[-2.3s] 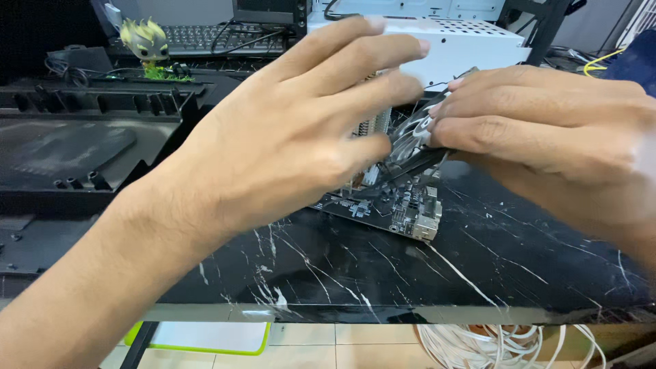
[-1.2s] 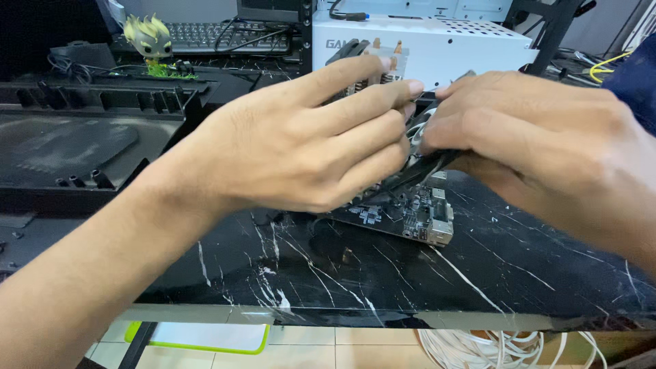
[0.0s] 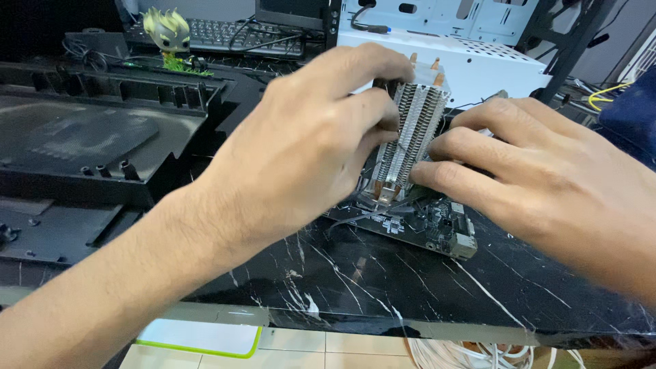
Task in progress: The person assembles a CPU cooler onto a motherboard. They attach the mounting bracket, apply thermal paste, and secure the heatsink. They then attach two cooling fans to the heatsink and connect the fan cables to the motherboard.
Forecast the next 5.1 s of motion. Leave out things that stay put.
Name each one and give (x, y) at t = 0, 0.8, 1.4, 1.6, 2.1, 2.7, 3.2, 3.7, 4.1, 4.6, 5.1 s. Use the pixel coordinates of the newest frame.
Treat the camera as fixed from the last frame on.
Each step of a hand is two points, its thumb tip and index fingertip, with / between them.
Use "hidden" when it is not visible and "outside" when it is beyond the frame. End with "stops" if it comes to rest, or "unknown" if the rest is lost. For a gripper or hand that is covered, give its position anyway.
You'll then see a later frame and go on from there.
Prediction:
motherboard with tower heatsink: (402, 174) (399, 177) (406, 182) (417, 175) (461, 188) (430, 164) (418, 157) (404, 156) (405, 163) (444, 138) (412, 153)
black fan with white blades: (466, 149) (466, 145) (470, 155) (480, 146) (489, 144) (468, 141) (468, 145) (477, 134) (476, 151) (481, 159) (493, 161)
black fan with white blades: (394, 100) (394, 100) (394, 100) (394, 100) (394, 100) (394, 100) (394, 100) (394, 100) (394, 100) (391, 73) (389, 53)
left hand: (385, 123)/(378, 125) (396, 129)/(390, 122) (403, 120)/(390, 124) (431, 112)/(411, 109) (447, 166)/(433, 138) (408, 118)/(392, 124) (406, 124)/(395, 124) (393, 136)/(393, 136) (411, 135)/(402, 140) (471, 144)/(419, 32) (393, 124)/(400, 38)
right hand: (477, 177)/(428, 166) (502, 163)/(437, 167) (511, 199)/(456, 184) (526, 192)/(475, 172) (496, 191)/(471, 177) (478, 193)/(428, 174) (467, 189)/(423, 169) (461, 186)/(434, 181) (471, 208)/(462, 195) (494, 210)/(487, 196) (543, 198)/(525, 184)

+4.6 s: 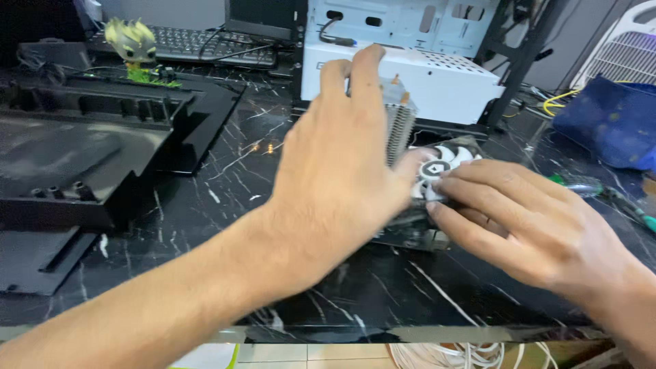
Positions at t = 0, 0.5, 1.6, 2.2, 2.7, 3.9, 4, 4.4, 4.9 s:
motherboard with tower heatsink: (398, 154) (372, 167) (379, 189) (379, 189) (379, 189) (379, 189) (379, 189) (371, 178) (384, 202)
black fan with white blades: (439, 169) (453, 172) (475, 186) (533, 162) outside (630, 282) stops
black fan with white blades: (349, 90) (348, 69) hidden hidden hidden hidden hidden (406, 110) (414, 136)
left hand: (428, 156)/(374, 51) (354, 138)/(358, 55) (410, 139)/(414, 138) (461, 143)/(532, 75) (611, 222)/(641, 200) (415, 69)/(276, 1) (441, 93)/(294, 37) (394, 122)/(331, 32) (373, 134)/(395, 52)
right hand: (449, 219)/(442, 206) (491, 208)/(475, 194) (508, 228)/(509, 221) (616, 163)/(614, 171) outside (561, 211)/(542, 137) (478, 168)/(465, 116) (447, 137)/(437, 93) (454, 155)/(451, 98)

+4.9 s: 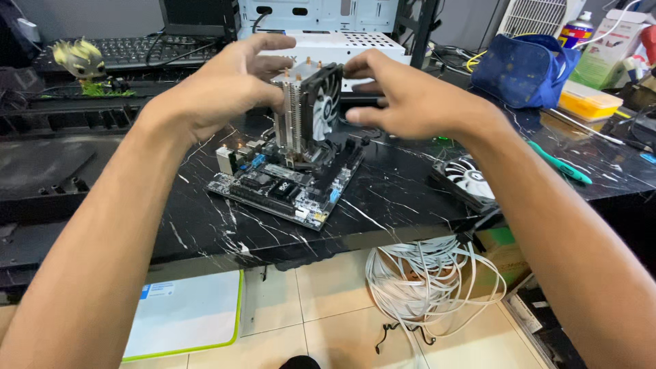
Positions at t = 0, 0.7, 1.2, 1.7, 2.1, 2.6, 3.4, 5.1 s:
motherboard with tower heatsink: (297, 154) (304, 164) (307, 167) (311, 171) (307, 174) (309, 173) (300, 174) (267, 140)
black fan with white blades: (325, 106) (321, 115) (321, 115) (320, 118) (311, 122) (313, 124) (313, 121) (585, 29)
left hand: (286, 108)/(296, 43) (279, 124)/(285, 85) (278, 111)/(285, 89) (272, 108)/(290, 99) (266, 109)/(281, 111) (263, 123)/(289, 99) (268, 120)/(268, 71) (525, 27)/(551, 22)
right hand: (349, 115)/(345, 72) (371, 107)/(362, 80) (356, 104)/(335, 88) (349, 117)/(333, 104) (353, 116)/(335, 97) (351, 114)/(367, 126) (356, 115)/(342, 92) (647, 45)/outside

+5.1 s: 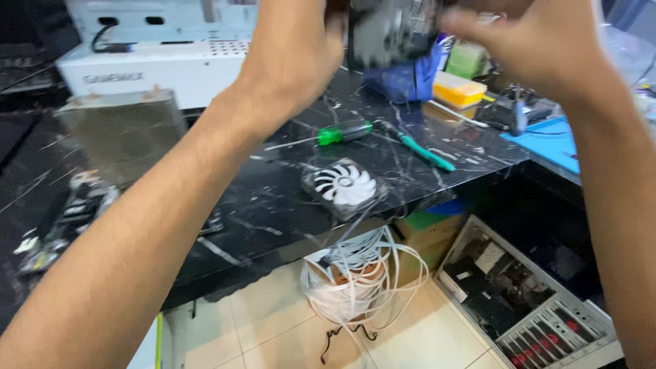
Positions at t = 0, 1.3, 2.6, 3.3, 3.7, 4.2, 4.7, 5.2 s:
black fan with white blades: (392, 31) (408, 132) (405, 137) (418, 125) (423, 123) (427, 115) stops
left hand: (339, 31)/(352, 25) (388, 124)/(391, 112) (382, 122)/(376, 114) (392, 114)/(395, 105) (410, 114)/(412, 101) (403, 119)/(399, 100) (370, 145)/(380, 80) (427, 159)/(469, 78)
right hand: (450, 43)/outside (435, 131)/(436, 116) (434, 145)/(431, 121) (446, 138)/(442, 112) (454, 141)/(442, 122) (460, 139)/(448, 123) (458, 139)/(449, 121) (453, 122)/(446, 105)

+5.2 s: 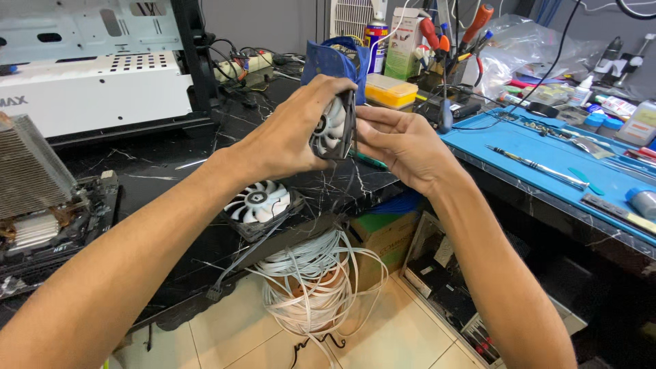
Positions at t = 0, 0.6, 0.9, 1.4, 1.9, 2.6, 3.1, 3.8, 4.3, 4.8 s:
black fan with white blades: (333, 125) (330, 121) (334, 123) (334, 122) (331, 115) (316, 92) (336, 103) (360, 155) (351, 163) (351, 163)
teal-handled cutters: (369, 160) (369, 160) (369, 160) (369, 160) (369, 160) (369, 160) (358, 145) (421, 95) (358, 135) (371, 144)
left hand: (336, 169)/(361, 85) (333, 158)/(357, 75) (331, 159)/(354, 79) (332, 161)/(350, 77) (345, 159)/(341, 70) (334, 137)/(325, 56) (349, 149)/(353, 75) (351, 187)/(383, 142) (340, 149)/(339, 120) unknown
right hand: (356, 129)/(355, 111) (360, 127)/(353, 115) (356, 127)/(356, 116) (357, 117)/(357, 113) (358, 128)/(356, 127) (367, 124)/(364, 124) (366, 151)/(373, 151) (430, 105)/(429, 104) (386, 131)/(385, 128) (111, 191)/(121, 167)

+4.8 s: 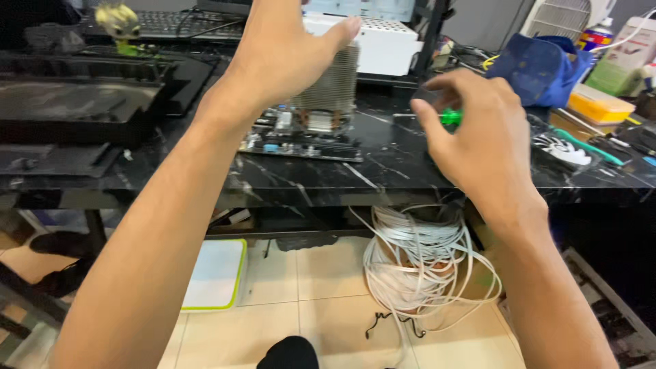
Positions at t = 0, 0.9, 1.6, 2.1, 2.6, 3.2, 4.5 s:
motherboard with tower heatsink: (313, 111) (314, 128) (322, 140) (334, 163) (317, 187) (336, 194) (313, 195)
right hand: (420, 105)/(430, 90) (369, 122)/(360, 118) (370, 110)/(362, 121) (364, 103)/(362, 100) (319, 129)/(327, 135) (309, 125)/(329, 138) (311, 164)/(332, 167)

